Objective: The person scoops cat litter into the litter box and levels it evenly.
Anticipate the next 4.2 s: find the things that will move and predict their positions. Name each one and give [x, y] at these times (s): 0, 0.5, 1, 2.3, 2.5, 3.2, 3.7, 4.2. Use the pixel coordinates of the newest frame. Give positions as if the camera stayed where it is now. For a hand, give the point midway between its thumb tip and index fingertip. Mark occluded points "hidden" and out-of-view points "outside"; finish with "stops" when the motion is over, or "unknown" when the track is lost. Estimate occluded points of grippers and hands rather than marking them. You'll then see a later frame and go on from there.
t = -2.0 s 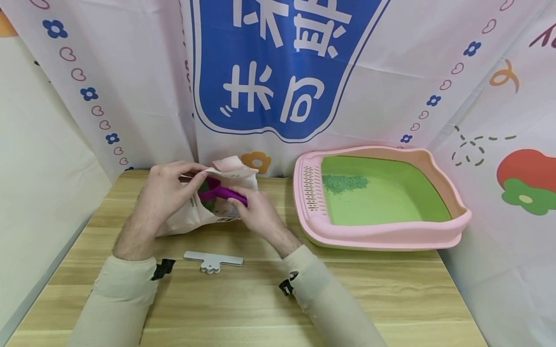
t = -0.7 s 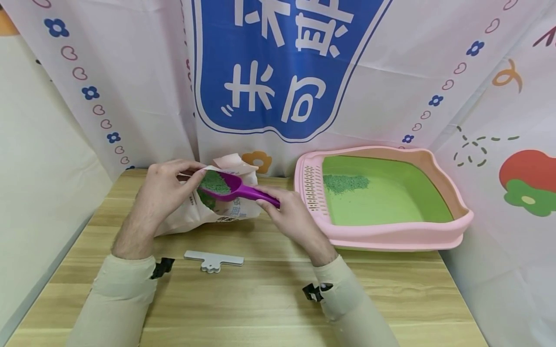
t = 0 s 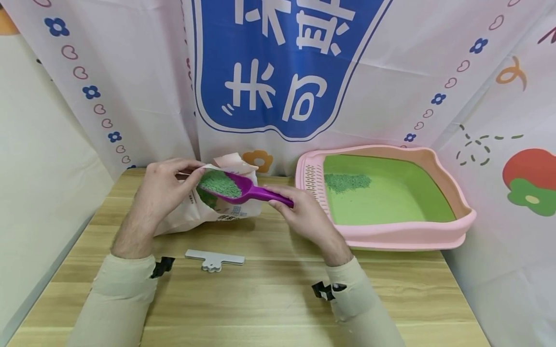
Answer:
purple plastic scoop: [246, 190] [255, 192] [266, 191] [311, 171] [320, 169] [345, 165] [358, 165] [367, 168]
right hand: [259, 195] [268, 196] [282, 195] [326, 180] [336, 178] [358, 176] [371, 175] [379, 176]

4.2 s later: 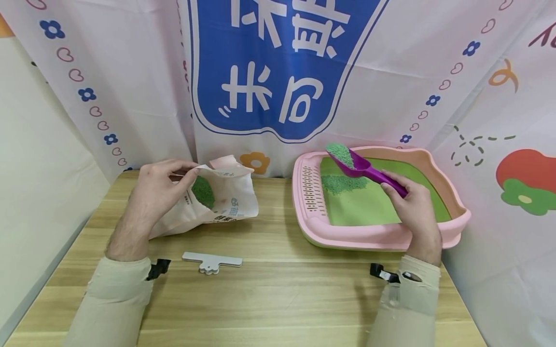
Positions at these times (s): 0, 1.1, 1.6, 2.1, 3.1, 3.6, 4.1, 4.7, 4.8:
purple plastic scoop: [363, 169] [372, 177] [372, 179] [373, 183] [372, 192] [373, 195] [378, 194] [384, 193] [385, 193]
right hand: [375, 177] [382, 183] [383, 184] [382, 187] [381, 193] [381, 196] [386, 195] [391, 195] [392, 194]

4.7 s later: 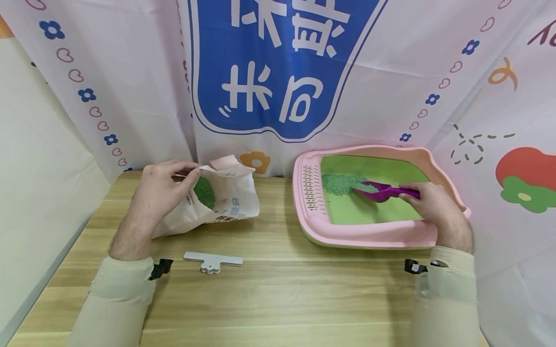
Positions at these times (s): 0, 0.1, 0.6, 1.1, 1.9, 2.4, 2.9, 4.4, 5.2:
purple plastic scoop: [384, 192] [385, 191] [393, 192] [399, 191] [400, 194] [388, 193] [380, 193] [347, 173] [325, 175]
right hand: [392, 193] [392, 193] [398, 192] [405, 193] [405, 197] [395, 196] [388, 195] [356, 178] [336, 180]

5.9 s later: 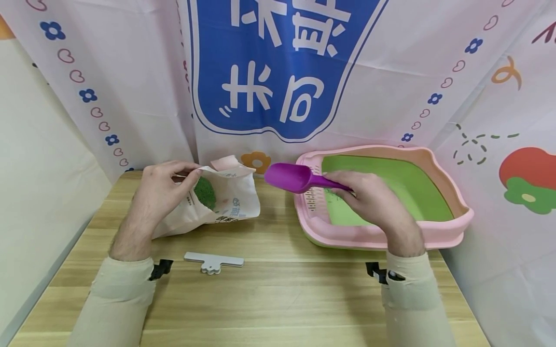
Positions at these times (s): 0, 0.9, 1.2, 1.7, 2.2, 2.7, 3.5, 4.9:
purple plastic scoop: [307, 179] [284, 189] [278, 191] [273, 196] [265, 205] [259, 214] [242, 218] [223, 221]
left hand: [193, 171] [195, 171] [198, 173] [205, 180] [213, 189] [217, 191] stops
right hand: [319, 186] [297, 195] [289, 196] [278, 199] [268, 208] [263, 214] [241, 214] [216, 223]

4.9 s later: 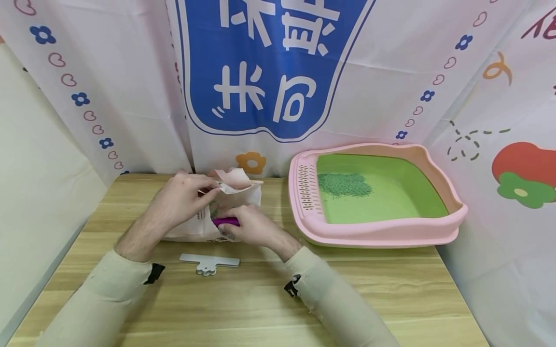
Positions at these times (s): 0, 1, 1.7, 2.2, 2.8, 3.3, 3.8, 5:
purple plastic scoop: [217, 222] [215, 221] [213, 214] [217, 207] [219, 197] [222, 193] [227, 194] [245, 195]
white cat litter bag: [205, 210] [202, 209] [199, 207] [197, 206] [196, 205] [194, 204] stops
left hand: [212, 191] [207, 187] [200, 183] [196, 181] [194, 179] [187, 174] [184, 173] [183, 171]
right hand: [211, 224] [208, 224] [215, 216] [223, 208] [226, 200] [231, 196] [236, 197] [256, 199]

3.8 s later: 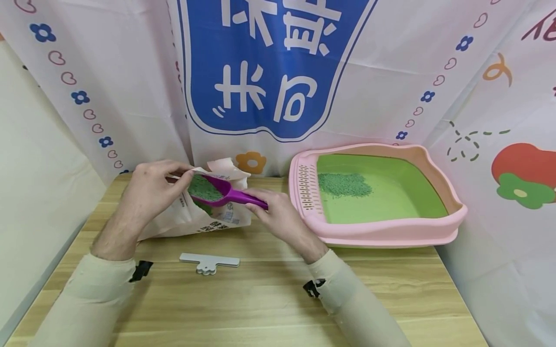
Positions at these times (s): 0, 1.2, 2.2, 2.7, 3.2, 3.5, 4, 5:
purple plastic scoop: [228, 194] [246, 194] [262, 192] [272, 190] [281, 184] [289, 180] [307, 172] [343, 168]
right hand: [236, 197] [257, 198] [276, 197] [287, 195] [296, 191] [304, 187] [320, 180] [356, 177]

